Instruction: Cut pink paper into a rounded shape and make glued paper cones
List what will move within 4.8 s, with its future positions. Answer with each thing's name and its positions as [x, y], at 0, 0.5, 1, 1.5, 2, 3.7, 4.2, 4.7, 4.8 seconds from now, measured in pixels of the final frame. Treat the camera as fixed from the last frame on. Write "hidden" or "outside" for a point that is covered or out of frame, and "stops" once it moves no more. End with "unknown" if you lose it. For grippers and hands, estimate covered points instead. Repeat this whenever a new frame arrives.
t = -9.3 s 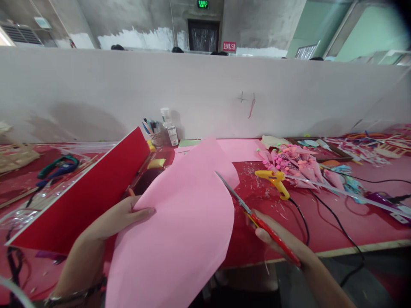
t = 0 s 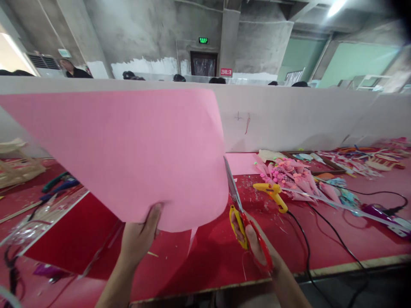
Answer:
pink paper sheet: [145, 154] [151, 156] [160, 158] [164, 162] hidden [175, 170] [174, 177] [173, 182] [172, 184]

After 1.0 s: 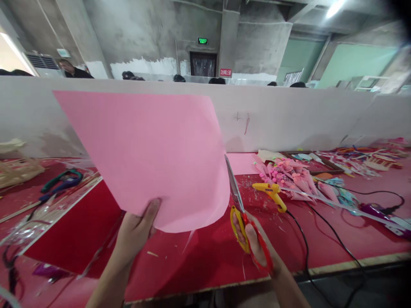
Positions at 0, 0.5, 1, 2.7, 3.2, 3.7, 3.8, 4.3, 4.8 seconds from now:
pink paper sheet: [159, 158] [164, 162] hidden [175, 170] [174, 176] [173, 182] [171, 184] [171, 192] [170, 201]

